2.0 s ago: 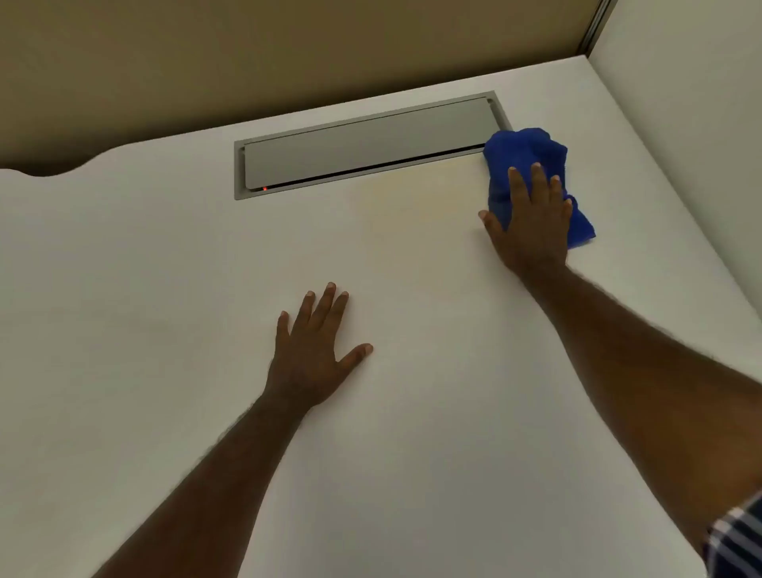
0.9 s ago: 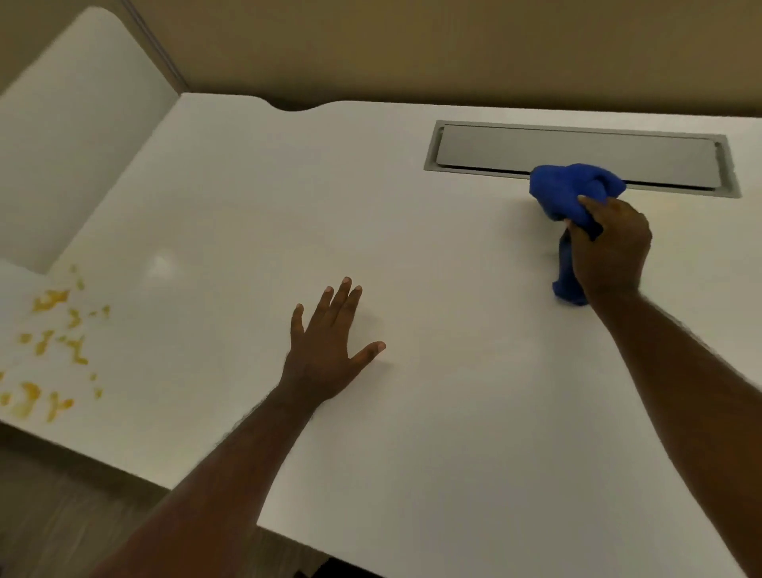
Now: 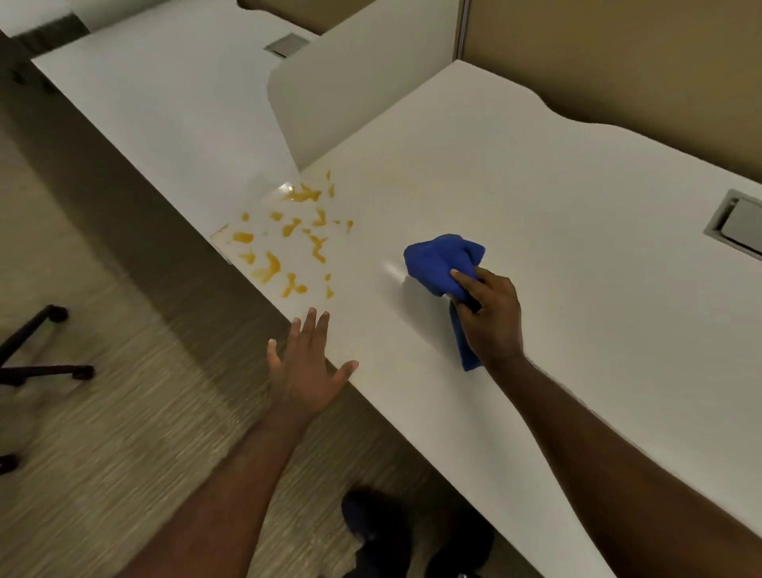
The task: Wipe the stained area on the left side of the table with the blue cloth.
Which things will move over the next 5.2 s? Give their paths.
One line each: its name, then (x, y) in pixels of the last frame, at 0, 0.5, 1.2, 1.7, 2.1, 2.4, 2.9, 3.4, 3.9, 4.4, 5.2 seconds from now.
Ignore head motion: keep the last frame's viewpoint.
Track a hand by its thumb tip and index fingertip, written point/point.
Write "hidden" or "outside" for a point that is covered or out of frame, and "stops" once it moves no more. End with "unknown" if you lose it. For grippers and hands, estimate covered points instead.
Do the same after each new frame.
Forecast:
blue cloth: (450, 277) (353, 283) (374, 286) (374, 282) (366, 306) (365, 301) (344, 305) (342, 318) (350, 312) (362, 300) (370, 244)
left hand: (354, 357)/(320, 312) (304, 346)/(282, 310) (299, 343)/(269, 307) (296, 335)/(276, 307) (298, 335)/(278, 309) (303, 337)/(277, 308) (290, 344)/(272, 305) (288, 354)/(265, 313) (310, 340)/(268, 303) (306, 334)/(262, 298) (284, 310)/(268, 277)
right hand: (460, 296)/(459, 271) (355, 309)/(355, 286) (340, 280)/(346, 248) (348, 279)/(344, 256) (344, 301)/(337, 272) (334, 288)/(334, 258) (317, 296)/(313, 267) (312, 306)/(304, 277) (318, 300)/(311, 270) (328, 281)/(331, 252) (341, 225)/(349, 200)

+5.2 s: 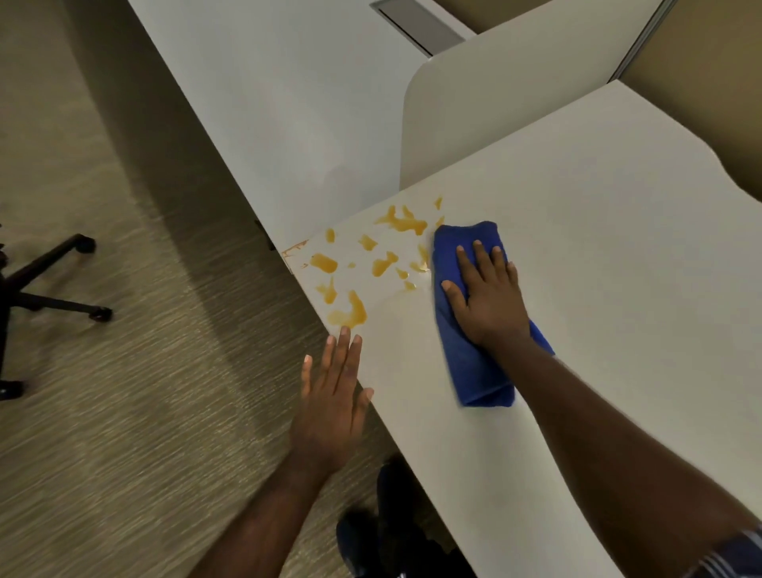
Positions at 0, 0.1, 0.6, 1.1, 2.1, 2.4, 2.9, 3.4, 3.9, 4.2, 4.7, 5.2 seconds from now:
blue cloth: (481, 315) (482, 318) (488, 274) (472, 254) (458, 275) (460, 290) (463, 238) (396, 288) (406, 295) (431, 307) (364, 278) (364, 299)
left hand: (366, 385)/(354, 336) (369, 383)/(354, 334) (373, 382)/(349, 330) (371, 382)/(347, 331) (372, 379)/(338, 329) (373, 380)/(337, 327) (373, 380)/(338, 327) (373, 381)/(336, 327) (373, 383)/(336, 330) (373, 384)/(326, 330) (373, 385)/(322, 333) (372, 385)/(326, 338)
right hand: (452, 282)/(466, 248) (455, 288)/(463, 252) (462, 244)/(470, 215) (438, 228)/(442, 198) (416, 254)/(419, 221) (428, 264)/(429, 231) (435, 207)/(451, 177) (356, 277)/(354, 237) (363, 280)/(366, 239) (390, 283)/(390, 244) (321, 253)/(326, 219) (322, 283)/(324, 243)

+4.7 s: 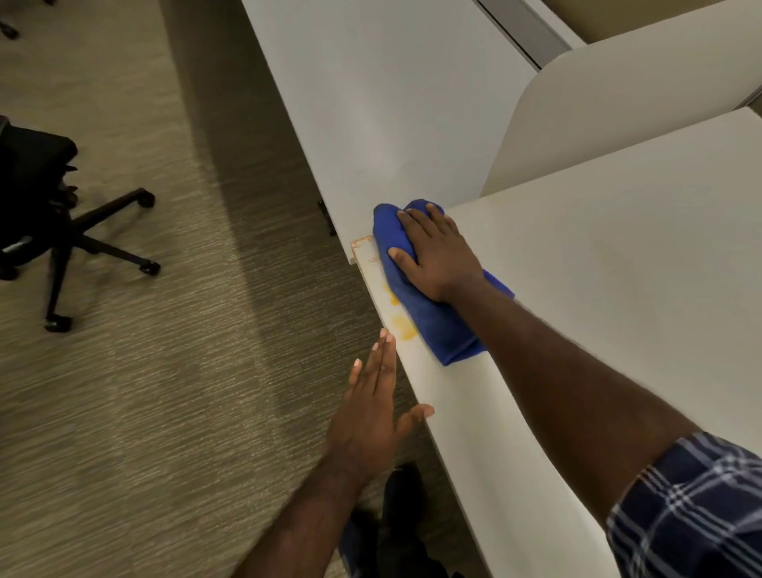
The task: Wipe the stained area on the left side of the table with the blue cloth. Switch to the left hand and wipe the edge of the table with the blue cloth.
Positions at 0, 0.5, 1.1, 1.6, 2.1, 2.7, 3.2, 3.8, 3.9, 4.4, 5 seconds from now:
blue cloth: (433, 284) (431, 307) (424, 354) (436, 380) (426, 371) (414, 351) (406, 337) (403, 330) (395, 305) (401, 323) (396, 309)
left hand: (433, 403)/(387, 336) (431, 403)/(389, 341) (400, 319)/(369, 283) (432, 350)/(385, 317) (402, 329)/(363, 309) (391, 308)/(356, 286) (382, 285)/(352, 265) (380, 282)/(349, 263) (373, 263)/(346, 245) (379, 274)/(349, 255) (376, 262)/(356, 245)
right hand: (394, 249)/(403, 214) (391, 282)/(398, 240) (400, 304)/(401, 267) (464, 278)/(461, 251) (455, 279)/(457, 258) (462, 273)/(458, 255) stops

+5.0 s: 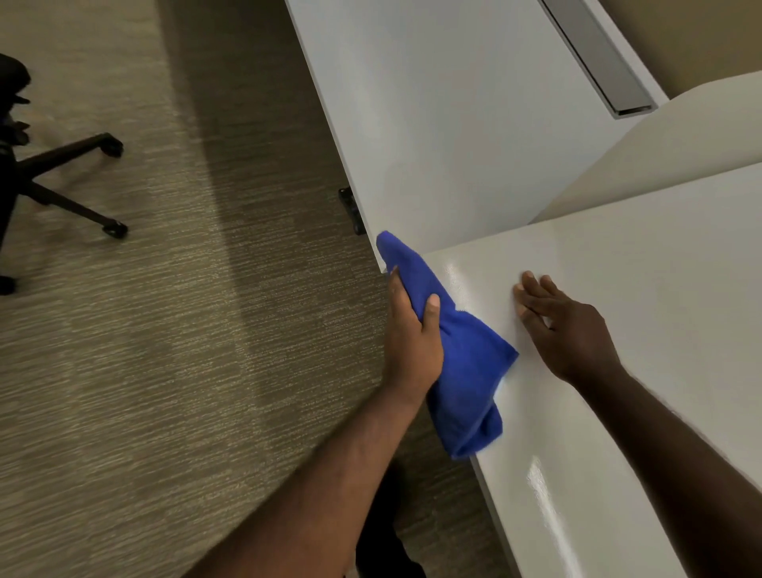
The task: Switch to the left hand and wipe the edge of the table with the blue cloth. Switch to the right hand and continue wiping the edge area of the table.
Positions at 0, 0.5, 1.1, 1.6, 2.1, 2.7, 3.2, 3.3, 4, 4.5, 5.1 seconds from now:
blue cloth: (452, 346) (440, 317) (499, 371) (510, 373) (548, 362) (513, 324) (460, 341) (467, 350) (525, 384) (551, 418) (576, 424)
left hand: (435, 290)/(408, 263) (440, 281)/(432, 245) (523, 355)/(523, 306) (453, 327)/(437, 277) (424, 350)/(407, 307) (425, 356)/(406, 312) (388, 355)/(367, 313) (388, 348)/(367, 306) (437, 349)/(412, 287) (436, 350)/(411, 287) (446, 363)/(413, 286)
right hand: (525, 307)/(515, 284) (524, 308)/(516, 283) (588, 314)/(584, 285) (512, 316)/(543, 278) (526, 301)/(523, 268) (470, 263)/(478, 226) (401, 296)/(398, 269) (405, 314)/(396, 283) (479, 330)/(492, 287) (500, 361)/(504, 314) (534, 360)/(542, 318)

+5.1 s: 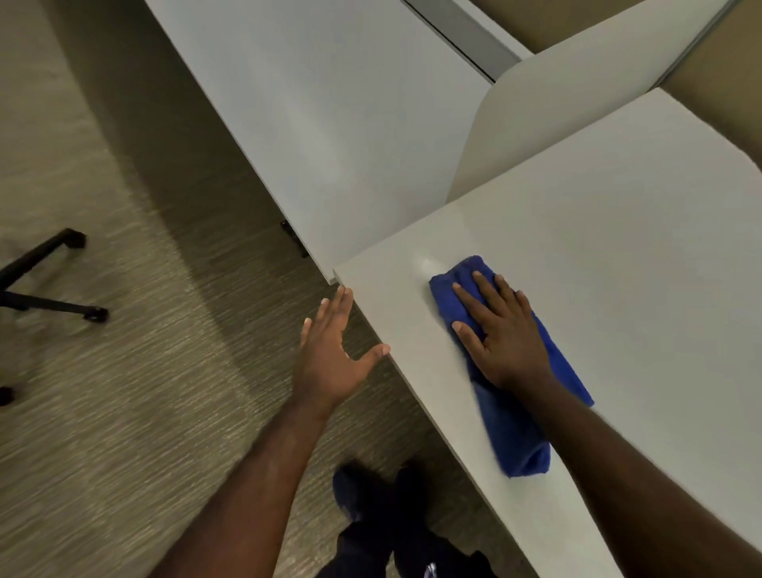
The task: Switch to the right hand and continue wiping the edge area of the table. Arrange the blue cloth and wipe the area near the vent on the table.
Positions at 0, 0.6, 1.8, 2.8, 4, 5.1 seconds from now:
blue cloth: (507, 365) (499, 356) outside outside outside outside
left hand: (387, 345)/(344, 287) (386, 344)/(345, 288) (504, 455)/(498, 404) outside outside outside
right hand: (460, 321)/(460, 284) (451, 310)/(457, 273) outside outside outside outside

